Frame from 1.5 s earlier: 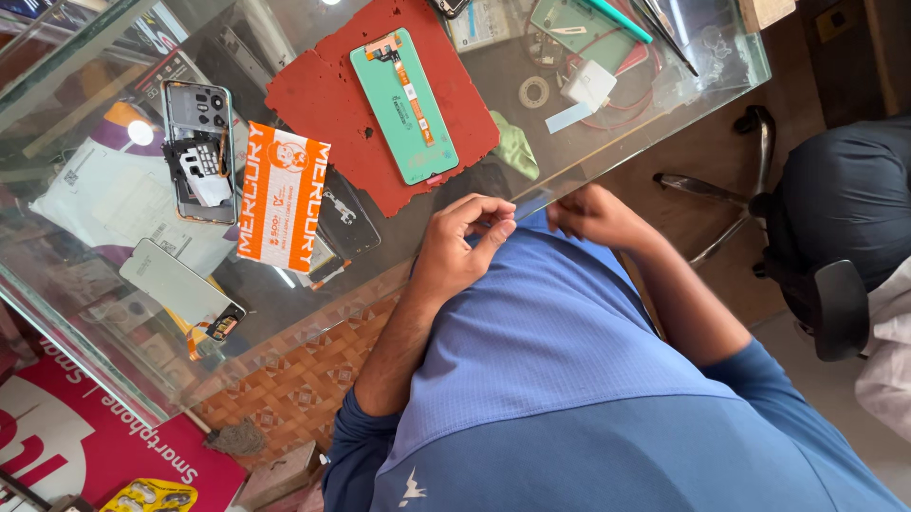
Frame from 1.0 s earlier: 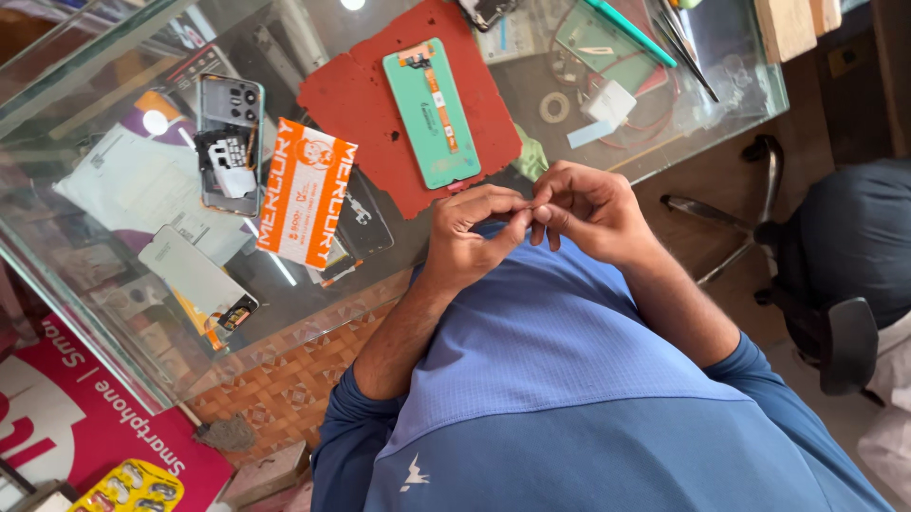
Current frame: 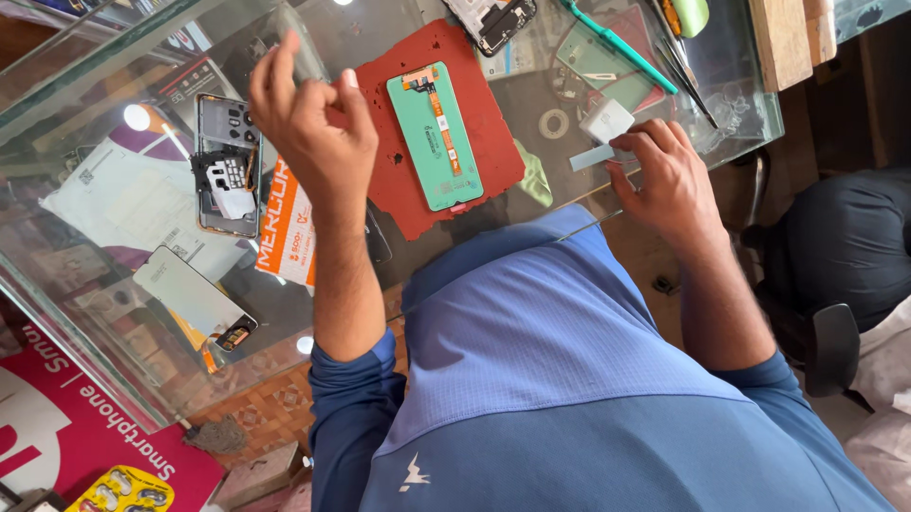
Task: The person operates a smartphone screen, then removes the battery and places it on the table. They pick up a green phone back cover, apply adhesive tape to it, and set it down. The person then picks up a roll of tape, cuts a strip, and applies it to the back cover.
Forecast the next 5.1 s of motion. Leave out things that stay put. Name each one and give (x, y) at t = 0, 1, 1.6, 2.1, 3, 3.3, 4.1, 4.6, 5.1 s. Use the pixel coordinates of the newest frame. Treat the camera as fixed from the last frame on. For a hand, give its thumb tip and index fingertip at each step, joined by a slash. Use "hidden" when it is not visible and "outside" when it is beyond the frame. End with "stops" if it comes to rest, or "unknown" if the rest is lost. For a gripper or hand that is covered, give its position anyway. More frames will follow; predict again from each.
green-backed phone screen panel: (434, 137) (448, 138) (464, 135) (492, 168) (550, 232) (546, 228) (566, 226) (575, 242) (573, 242)
white adhesive tape strip: (591, 156) (598, 153) (612, 136) (630, 115) (593, 153) (593, 154) (603, 146) stops
left hand: (365, 76)/(342, 88) (456, 121)/(393, 78) (476, 105)/(416, 58) (512, 135)/(480, 87) (578, 175)/(567, 163) (579, 172)/(565, 158) (557, 161)/(558, 159) (576, 194)/(577, 176) (557, 163)/(568, 144)
right hand: (612, 168)/(617, 148) (614, 160)/(620, 141) (615, 169)/(625, 162) (620, 151)/(627, 143) (592, 188)/(598, 178) (591, 187)/(595, 176) (585, 196)/(609, 127) (598, 167)/(605, 160) (605, 168)/(614, 161)

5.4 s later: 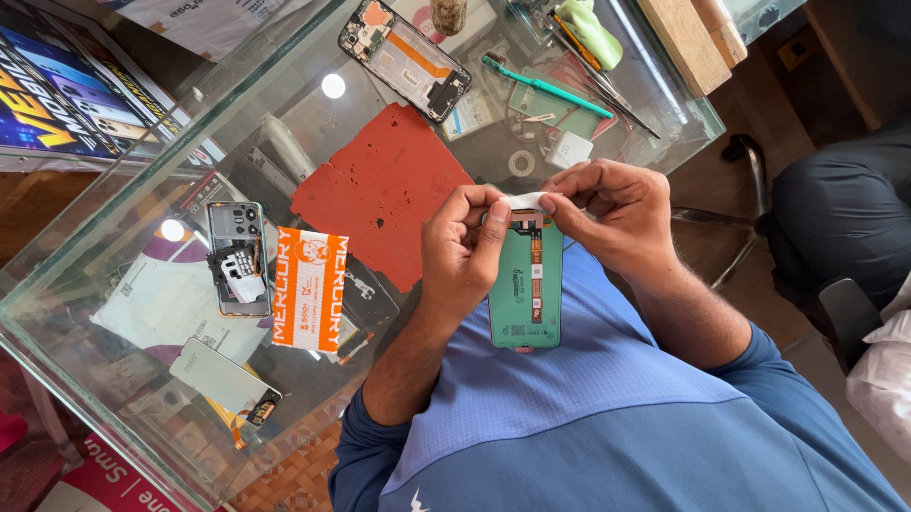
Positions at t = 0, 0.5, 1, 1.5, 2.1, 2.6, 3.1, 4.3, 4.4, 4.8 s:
right hand: (548, 204)/(555, 198) (545, 202)/(551, 194) (547, 208)/(549, 198) (557, 206)/(544, 197) (555, 202)/(551, 199) (551, 205)/(551, 203) (553, 204)/(552, 203) (565, 213)/(550, 201) (570, 217)/(550, 199) (546, 212)/(546, 210)

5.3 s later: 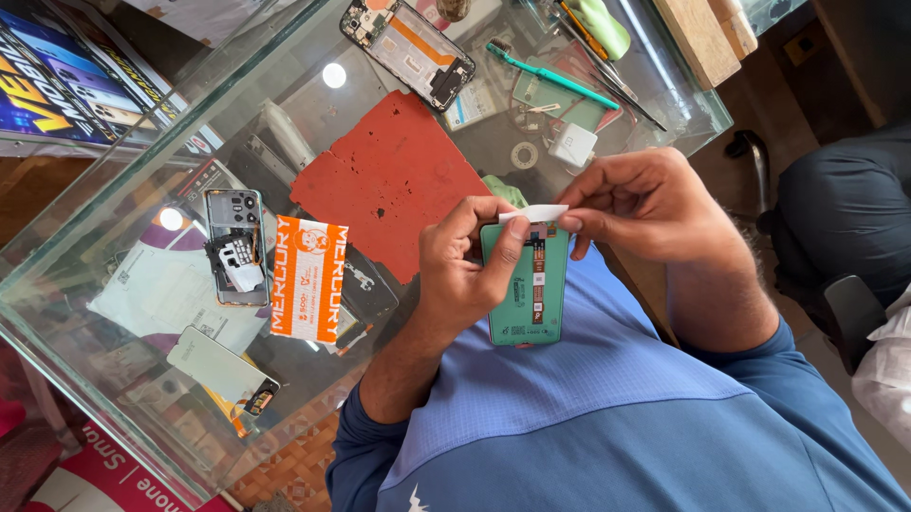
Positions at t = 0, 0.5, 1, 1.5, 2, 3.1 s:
left hand: (520, 224)/(516, 218) (522, 225)/(515, 219) (521, 223)/(516, 220) (525, 228)/(519, 222) (525, 227)/(519, 221) (509, 242)/(507, 211)
right hand: (571, 221)/(564, 211) (569, 218)/(573, 216) (568, 218)/(572, 214) (572, 227)/(579, 225) (569, 222)/(576, 220) (558, 220)/(555, 213)

